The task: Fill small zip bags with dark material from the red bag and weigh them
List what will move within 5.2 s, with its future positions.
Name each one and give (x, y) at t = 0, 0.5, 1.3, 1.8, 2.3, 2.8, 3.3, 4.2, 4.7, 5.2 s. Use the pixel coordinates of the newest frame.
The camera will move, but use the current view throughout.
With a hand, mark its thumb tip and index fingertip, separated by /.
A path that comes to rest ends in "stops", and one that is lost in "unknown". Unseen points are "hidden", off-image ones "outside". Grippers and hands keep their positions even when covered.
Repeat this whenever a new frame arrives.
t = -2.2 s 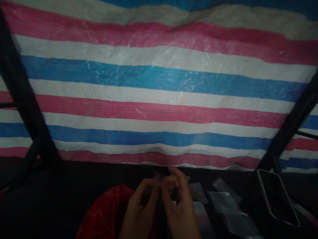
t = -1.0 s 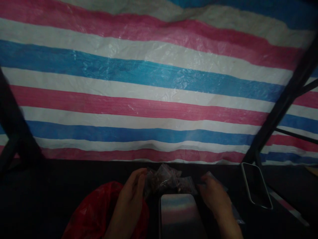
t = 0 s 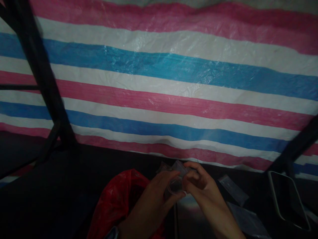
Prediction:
small clear zip bag: (177, 179) (108, 191) (95, 226) (83, 233) (107, 220) (103, 219) (101, 222) (106, 218) (109, 220) (104, 223)
small clear scoop cup: hidden hidden hidden hidden (132, 202) (127, 194) (131, 195) (137, 196) (122, 204) (147, 212)
left hand: (180, 193)/(181, 175) (133, 160)/(132, 157) (128, 190)/(130, 199) (116, 189)/(116, 203) (123, 216)/(132, 197) (120, 214)/(127, 192) (126, 201)/(122, 201) (125, 210)/(129, 195) (123, 213)/(130, 193) unknown
right hand: (178, 180)/(182, 166) (141, 215)/(134, 209) (155, 209)/(143, 199) (144, 217)/(132, 206) (138, 206)/(123, 195) (144, 199)/(122, 191) (153, 202)/(140, 195) (144, 204)/(135, 192) (140, 202)/(118, 198) (158, 220)/(142, 213)

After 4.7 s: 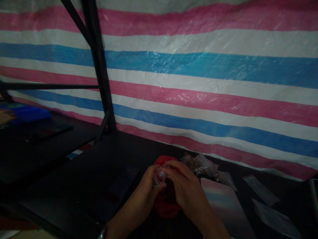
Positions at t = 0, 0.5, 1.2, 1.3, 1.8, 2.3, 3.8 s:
small clear zip bag: (158, 179) (155, 179) (150, 180) (150, 180) (157, 183) (153, 182) (149, 179)
small clear scoop cup: (162, 173) (177, 185) (170, 187) (169, 188) (168, 178) (167, 173) (166, 177)
right hand: (175, 175)/(159, 168) (187, 193)/(173, 185) (177, 195)/(166, 186) (175, 192)/(165, 185) (170, 183)/(163, 174) (176, 176)/(164, 169) (172, 182)/(164, 174)

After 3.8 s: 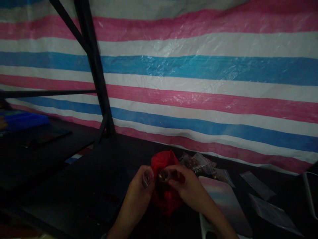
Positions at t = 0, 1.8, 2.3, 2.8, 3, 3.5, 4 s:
small clear zip bag: (147, 179) hidden (150, 181) (153, 183) (153, 182) (146, 176) (156, 181)
small clear scoop cup: (164, 176) (166, 183) (162, 173) (159, 177) (159, 177) (166, 179) hidden
right hand: (170, 181)/(162, 174) (171, 188)/(162, 181) (167, 178)/(161, 169) (166, 178)/(156, 172) (166, 178)/(156, 172) (169, 179)/(162, 169) (159, 180)/(155, 176)

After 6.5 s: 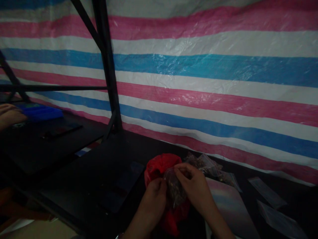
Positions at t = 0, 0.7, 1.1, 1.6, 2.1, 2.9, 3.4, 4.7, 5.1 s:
small clear zip bag: (173, 187) (170, 179) (168, 179) (170, 179) (169, 180) (169, 179) (189, 181) (219, 193) (220, 197)
red plastic bag: (165, 186) (165, 186) (165, 186) (165, 186) (165, 186) (165, 186) (165, 186) (175, 183) (168, 177)
left hand: (170, 177)/(170, 186) (165, 168)/(169, 172) (164, 167)/(168, 165) (168, 170)/(171, 167) (167, 169)/(170, 171) (169, 170)/(171, 170) (175, 172)/(173, 164) (155, 164)/(155, 163) (155, 161)/(150, 152)
right hand: (174, 169)/(171, 170) (176, 165)/(175, 160) (179, 165)/(175, 169) (179, 164)/(173, 166) (174, 168)/(170, 169) (176, 167)/(175, 170) (194, 164)/(192, 167) (211, 190)/(203, 170) (243, 176)/(233, 178)

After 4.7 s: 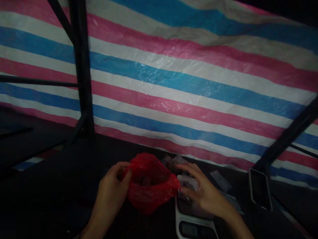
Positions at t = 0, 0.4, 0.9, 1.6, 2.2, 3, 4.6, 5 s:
small clear zip bag: (187, 186) (188, 189) (188, 190) (192, 183) (194, 195) (194, 192) (177, 196) (145, 179)
red plastic bag: (151, 183) (142, 181) stops
left hand: (132, 167)/(132, 166) (132, 163)/(127, 156) unknown
right hand: (181, 183)/(175, 168) (204, 170)/(198, 172) (192, 177)/(189, 177) (198, 182)/(199, 189) (199, 178)/(202, 184) (205, 175)/(203, 180) (171, 191)/(172, 185) (133, 186)/(141, 165)

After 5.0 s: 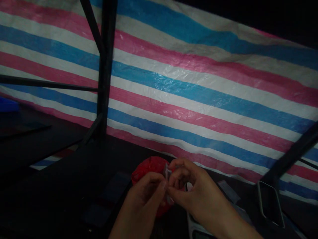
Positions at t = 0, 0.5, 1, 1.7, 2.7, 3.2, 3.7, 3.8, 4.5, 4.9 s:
small clear zip bag: (168, 185) (162, 177) (151, 169) (149, 183) (156, 184) (146, 192) (147, 190) (148, 191) (155, 185) (153, 183)
small clear scoop cup: hidden hidden hidden (161, 186) (162, 174) hidden hidden hidden (162, 174) (170, 167)
left hand: (173, 179)/(169, 189) (156, 171)/(156, 184) (158, 168)/(158, 168) (154, 181)/(153, 181) (162, 183)/(161, 172) (149, 186)/(148, 186) (151, 177)/(148, 181) (151, 177)/(147, 181) (157, 185)/(157, 177) (157, 184)/(155, 177)
right hand: (161, 191)/(166, 171) (164, 170)/(169, 162) (161, 172)/(157, 171) (157, 189)/(153, 189) (164, 180)/(161, 169) (163, 189)/(156, 185) (159, 188)/(155, 184) (158, 186)/(156, 182) (163, 181)/(160, 174) (170, 172)/(168, 167)

